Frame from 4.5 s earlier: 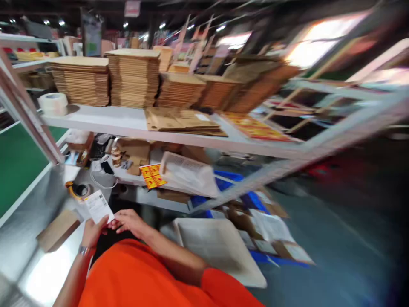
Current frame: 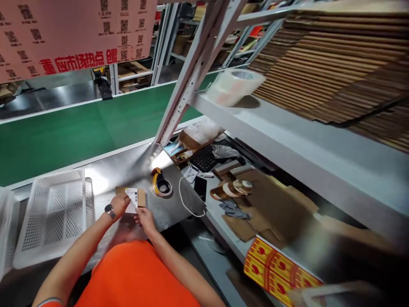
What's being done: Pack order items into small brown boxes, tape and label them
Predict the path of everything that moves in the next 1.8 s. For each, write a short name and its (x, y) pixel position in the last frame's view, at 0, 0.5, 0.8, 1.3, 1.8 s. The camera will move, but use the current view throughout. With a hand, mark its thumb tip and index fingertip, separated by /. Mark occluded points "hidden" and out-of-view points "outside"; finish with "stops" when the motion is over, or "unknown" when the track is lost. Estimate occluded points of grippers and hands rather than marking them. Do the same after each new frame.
white shipping label: (131, 200) (132, 199) (132, 198) (126, 202) (126, 206)
left hand: (127, 201)/(129, 204) (131, 204)/(132, 192) (131, 204)/(129, 192) (128, 212)/(123, 196) (129, 213)/(123, 201)
right hand: (134, 208)/(136, 212) (133, 206)/(136, 210) (134, 207)/(137, 212) (203, 192)/(206, 193) unknown

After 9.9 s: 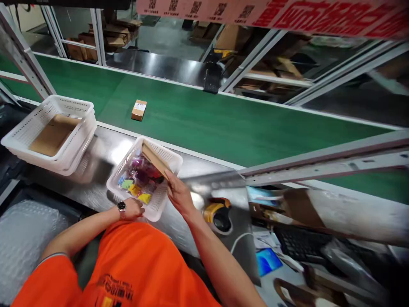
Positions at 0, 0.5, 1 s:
white plastic basket with colorful toys: (144, 177) (139, 171) (116, 160)
flat brown cardboard box blank: (155, 160) (168, 182) (181, 203)
left hand: (141, 216)/(139, 215) (141, 210)/(138, 207) (130, 190)/(128, 186)

